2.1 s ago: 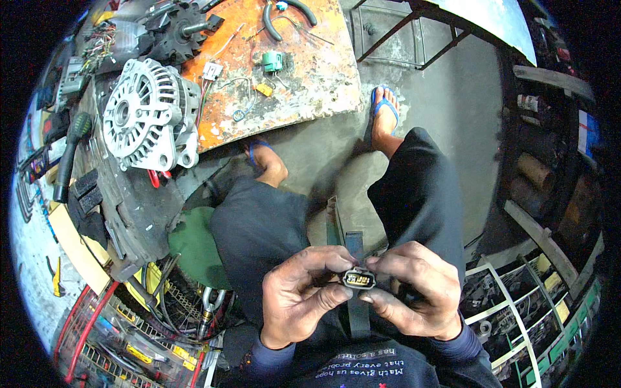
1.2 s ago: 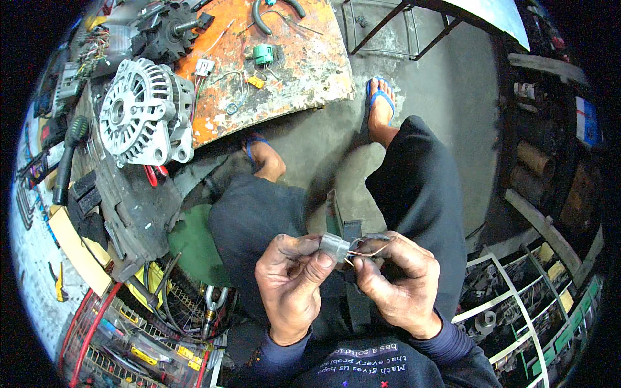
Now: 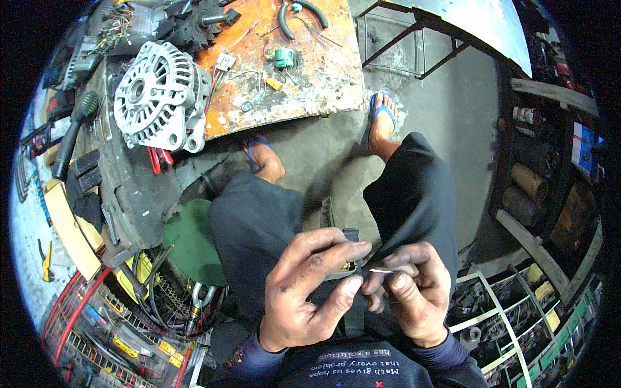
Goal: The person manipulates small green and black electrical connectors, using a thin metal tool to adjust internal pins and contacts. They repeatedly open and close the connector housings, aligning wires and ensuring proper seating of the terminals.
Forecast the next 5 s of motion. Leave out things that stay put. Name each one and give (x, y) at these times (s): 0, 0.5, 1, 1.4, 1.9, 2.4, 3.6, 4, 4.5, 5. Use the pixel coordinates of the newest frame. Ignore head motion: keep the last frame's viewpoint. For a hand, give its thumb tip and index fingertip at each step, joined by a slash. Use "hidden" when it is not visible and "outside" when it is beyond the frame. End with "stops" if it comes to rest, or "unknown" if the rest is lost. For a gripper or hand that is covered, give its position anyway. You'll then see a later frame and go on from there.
grey electrical connector with short wires: (346, 266) (339, 285) (348, 287) stops
thin metal pin tool: (386, 272) (385, 298) (366, 295) (364, 294) (366, 295) (361, 290) (358, 292) (361, 286) (358, 287) (404, 203)
left hand: (359, 280)/(356, 248) (351, 291)/(332, 251) (354, 290)/(342, 260) (354, 287)/(343, 260) (358, 292)/(341, 259) (352, 283)/(346, 257) (354, 285)/(346, 262) (355, 284)/(346, 259) (347, 284)/(348, 257) (225, 249)/(191, 196)
right hand: (397, 276)/(387, 262) (377, 302)/(386, 291) (366, 301)/(370, 288) (363, 302)/(367, 288) (364, 304)/(371, 288) (361, 303)/(370, 287) (360, 306)/(367, 290) (362, 299)/(369, 279) (360, 303)/(368, 287) (405, 214)/(407, 214)

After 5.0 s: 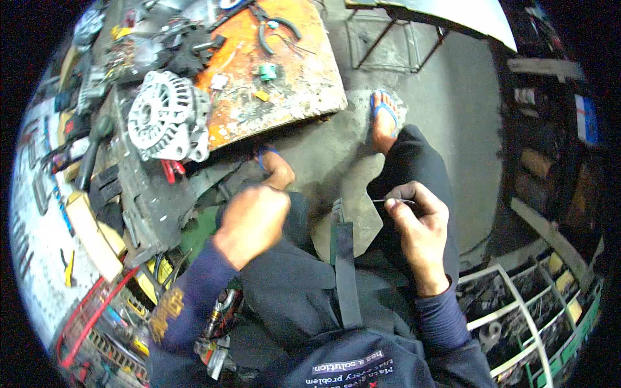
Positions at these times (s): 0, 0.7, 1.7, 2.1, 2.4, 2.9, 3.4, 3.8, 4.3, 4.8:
grey electrical connector with short wires: (334, 276) (334, 281) (334, 276) (334, 276) (330, 277) (300, 273) (327, 281) (331, 281) stops
thin metal pin tool: (392, 201) (361, 291) (349, 282) stops
left hand: (220, 240)/(193, 199) (341, 290)/(329, 269) (341, 284)/(331, 264) (333, 283)/(329, 263) (318, 281)/(336, 260) (310, 284)/(307, 262) (340, 296)/(320, 266) (339, 293)/(327, 268) stops
right hand: (392, 211)/(395, 211) (361, 300)/(369, 288) (352, 292)/(358, 277) (348, 295)/(354, 279) (345, 303)/(355, 289) (375, 295)/(395, 282) (353, 297)/(358, 285) stops

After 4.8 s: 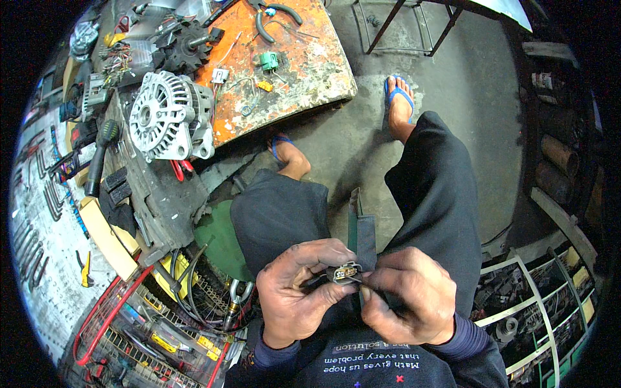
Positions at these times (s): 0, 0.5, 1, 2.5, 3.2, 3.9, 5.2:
grey electrical connector with short wires: (345, 273) (346, 274) (337, 273) (364, 252) (366, 257) (361, 269) (358, 266)
thin metal pin tool: (360, 280) (358, 281) hidden (393, 243) (401, 256) hidden hidden
left hand: (357, 289)/(341, 257) (358, 289)/(343, 261) (346, 282)/(327, 247) (346, 259)/(344, 255) (336, 264)/(335, 260) (336, 262)/(340, 253) (342, 259)/(343, 244)
right hand: (361, 292)/(369, 279) (360, 297)/(368, 281) (354, 293)/(346, 255) (365, 260)/(366, 236) (366, 272)/(369, 248) (362, 281)/(363, 257) (383, 299)/(382, 280)

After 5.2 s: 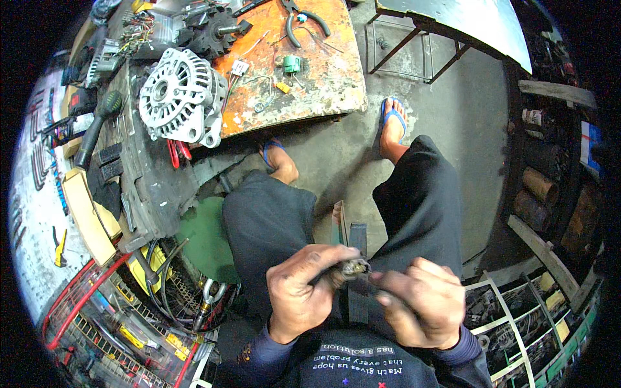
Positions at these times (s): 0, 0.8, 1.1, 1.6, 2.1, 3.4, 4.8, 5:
thin metal pin tool: hidden hidden (393, 261) (385, 280) (378, 274) (364, 265) hidden hidden
left hand: (339, 260)/(342, 246) (350, 271)/(349, 250) (358, 274)/(349, 253) (358, 276)/(347, 253) (352, 269)/(349, 248) (349, 266)/(344, 245) (347, 270)/(357, 254) (348, 273)/(359, 256)
right hand: (382, 296)/(385, 277) (349, 290)/(368, 253) (411, 282)/(409, 267) (389, 286)/(391, 278) (381, 281)/(378, 269) (372, 283)/(373, 267) (378, 290)/(376, 270) (385, 289)/(382, 274)

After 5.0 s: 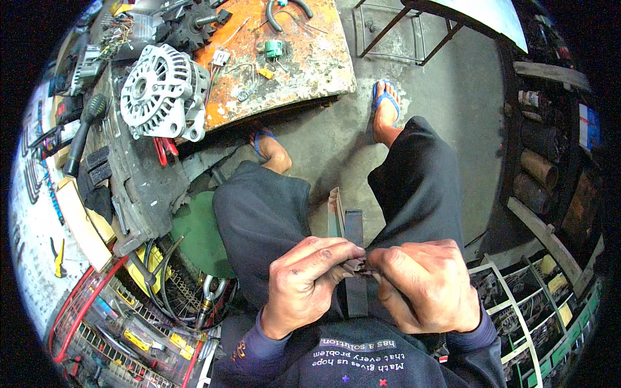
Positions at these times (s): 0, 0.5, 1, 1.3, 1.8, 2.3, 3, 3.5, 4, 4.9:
grey electrical connector with short wires: (355, 265) (350, 265) (354, 268) (354, 270) (326, 270) (347, 276) (348, 275) (349, 272) (346, 268) (355, 280)
thin metal pin tool: hidden (371, 278) (373, 262) (374, 253) (375, 238) (348, 242) (349, 241) (352, 240) (360, 255) (379, 288)
left hand: (344, 264)/(353, 245) (340, 266)/(347, 246) (347, 272)/(349, 250) (338, 271)/(349, 251) (330, 276)/(323, 253) (329, 268)/(324, 253) (326, 270)/(329, 263) (324, 267)/(331, 258) (338, 266)/(333, 259) (351, 277)/(340, 267)
right hand: (383, 281)/(378, 265) (377, 292)/(379, 275) (367, 289)/(368, 273) (378, 295)/(387, 276) (377, 277)/(364, 254) (332, 297)/(342, 262) (332, 285)/(342, 264) (334, 282)/(344, 259) (348, 281)/(359, 241) (381, 298)/(389, 284)

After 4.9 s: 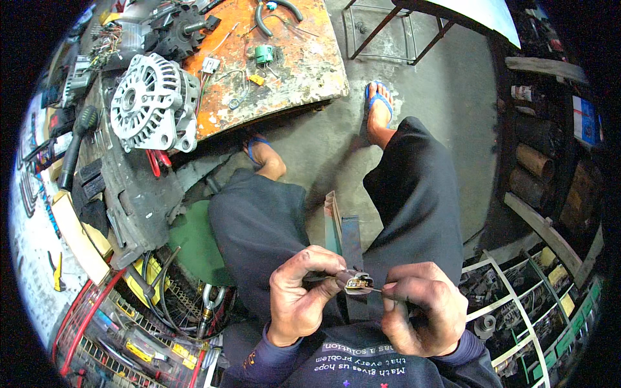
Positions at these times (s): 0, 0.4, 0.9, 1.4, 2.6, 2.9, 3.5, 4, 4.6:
grey electrical connector with short wires: (355, 282) (354, 279) (355, 279) (356, 276) (350, 268) (350, 267) (351, 264) (346, 263) (340, 261)
thin metal pin tool: (379, 290) (376, 285) (373, 285) (373, 281) (377, 270) (381, 270) (363, 272) (376, 262) (355, 265)
left hand: (350, 279)/(339, 269) (361, 289)/(344, 265) (361, 282)/(347, 260) (360, 278)/(345, 259) (354, 269)/(340, 251) (360, 272)/(343, 251) (352, 268)/(333, 248) (349, 263)/(333, 244) (344, 264)/(333, 241)
right hand: (382, 300)/(389, 286) (382, 294)/(386, 285) (375, 299)/(384, 285) (378, 292)/(384, 279) (377, 278)/(378, 262) (377, 276)/(378, 265) (372, 285)/(372, 270) (373, 268)/(374, 262) (357, 272)/(365, 266)

